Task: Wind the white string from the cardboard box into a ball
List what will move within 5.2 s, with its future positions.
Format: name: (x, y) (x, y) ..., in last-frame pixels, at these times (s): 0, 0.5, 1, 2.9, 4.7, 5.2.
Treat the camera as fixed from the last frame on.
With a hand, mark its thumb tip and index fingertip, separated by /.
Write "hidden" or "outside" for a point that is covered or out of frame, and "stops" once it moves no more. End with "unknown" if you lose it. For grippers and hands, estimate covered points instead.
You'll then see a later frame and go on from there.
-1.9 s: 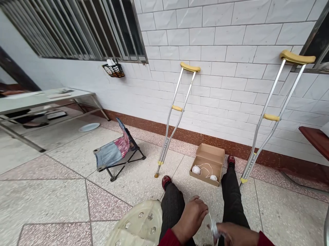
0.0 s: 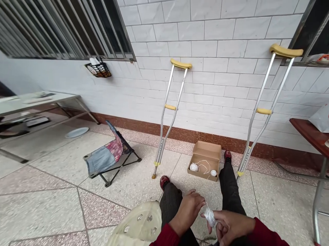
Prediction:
ball of white string: (209, 217) (210, 224) (210, 222) (214, 222) (216, 194) (219, 222)
left hand: (205, 201)/(204, 210) (206, 202)/(204, 212) (208, 204)/(205, 215) (207, 203)/(205, 212) (210, 218)/(209, 229) (208, 208)/(206, 214)
right hand: outside/(205, 225) outside/(208, 235) outside/(207, 233) outside/(207, 222) (219, 227)/(208, 199) outside/(213, 228)

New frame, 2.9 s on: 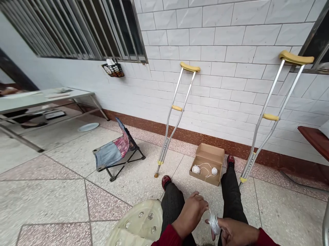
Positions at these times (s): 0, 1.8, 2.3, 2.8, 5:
ball of white string: (214, 225) (217, 197) (219, 225) (219, 191) hidden
left hand: (207, 205)/(205, 214) (210, 220)/(208, 232) (208, 210)/(206, 217) (214, 218)/(212, 228) (210, 216)/(208, 224)
right hand: outside/(207, 224) (219, 230)/(209, 201) outside/(213, 231) (220, 221)/(213, 197) unknown

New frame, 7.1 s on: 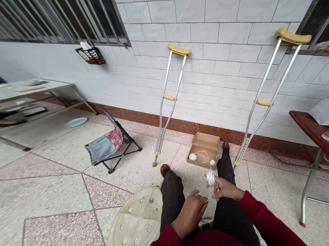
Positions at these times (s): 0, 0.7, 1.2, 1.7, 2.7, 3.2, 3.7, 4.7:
ball of white string: (210, 178) (212, 171) (214, 196) (214, 200) (213, 210) (214, 192) (215, 206) (213, 215)
left hand: (207, 202)/(206, 210) (209, 201)/(205, 213) (208, 191)/(205, 200) (205, 199)/(204, 205) (207, 193)/(204, 199) (205, 201)/(202, 209) (208, 197)/(205, 207) (206, 193)/(203, 200)
right hand: (214, 203)/(205, 183) (218, 196)/(208, 173) (228, 218)/(210, 197) unknown

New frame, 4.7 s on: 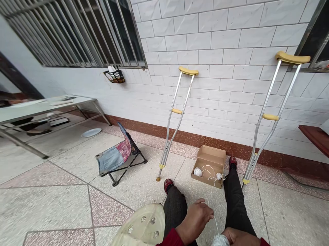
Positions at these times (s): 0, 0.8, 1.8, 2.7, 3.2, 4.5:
ball of white string: (221, 241) (215, 231) (218, 242) (221, 208) (223, 196) (249, 188)
left hand: (213, 214)/(210, 222) (211, 221)/(210, 227) (212, 211)/(208, 218) (215, 210)/(214, 221) (216, 225)/(216, 237) (195, 191)/(200, 184)
right hand: outside (216, 243)/(210, 237) outside (232, 236)/(215, 214) (223, 223)/(215, 203) (258, 213)/(241, 189)

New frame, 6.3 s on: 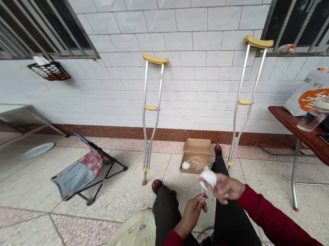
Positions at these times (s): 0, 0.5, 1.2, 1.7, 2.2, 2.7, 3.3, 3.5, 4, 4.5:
ball of white string: (208, 180) (212, 216) (208, 194) (209, 185) (218, 151) (210, 154) (209, 151) (208, 152) (209, 149) (205, 150)
left hand: (206, 199)/(209, 206) (204, 217)/(204, 227) (202, 203)/(204, 218) (204, 200)/(207, 215) (193, 185)/(195, 195) (207, 168)/(208, 166) (203, 170)/(207, 176) (202, 172)/(205, 181) (208, 168)/(207, 161) (206, 164)/(208, 164)
right hand: (219, 197)/(205, 183) (219, 240)/(210, 225) (207, 205)/(210, 203) (206, 194)/(209, 195) (213, 155)/(215, 154) (207, 157)/(211, 161) (206, 156)/(209, 159) (207, 156)/(210, 158) (206, 154)/(210, 157) (202, 155)/(206, 157)

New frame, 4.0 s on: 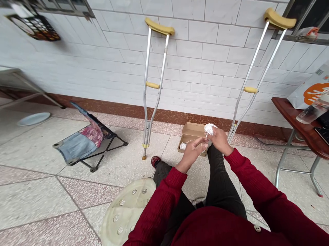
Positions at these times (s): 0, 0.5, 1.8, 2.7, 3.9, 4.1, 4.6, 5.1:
ball of white string: (209, 129) (205, 130) (203, 135) (202, 136) (204, 139) (204, 140) (206, 138) (201, 154)
left hand: (207, 144)/(207, 139) (206, 141)/(207, 141) (195, 142)/(199, 149) (197, 144)/(200, 150) (199, 147)/(202, 150) (199, 146)/(202, 149) (202, 150)/(202, 157) (190, 145)/(191, 148)
right hand: (206, 133)/(210, 136) (202, 133)/(205, 136) (198, 141)/(199, 140) (200, 140)/(203, 143) (200, 143)/(204, 146) (200, 142)/(202, 144) (201, 144)/(204, 144) (199, 162)/(199, 160)

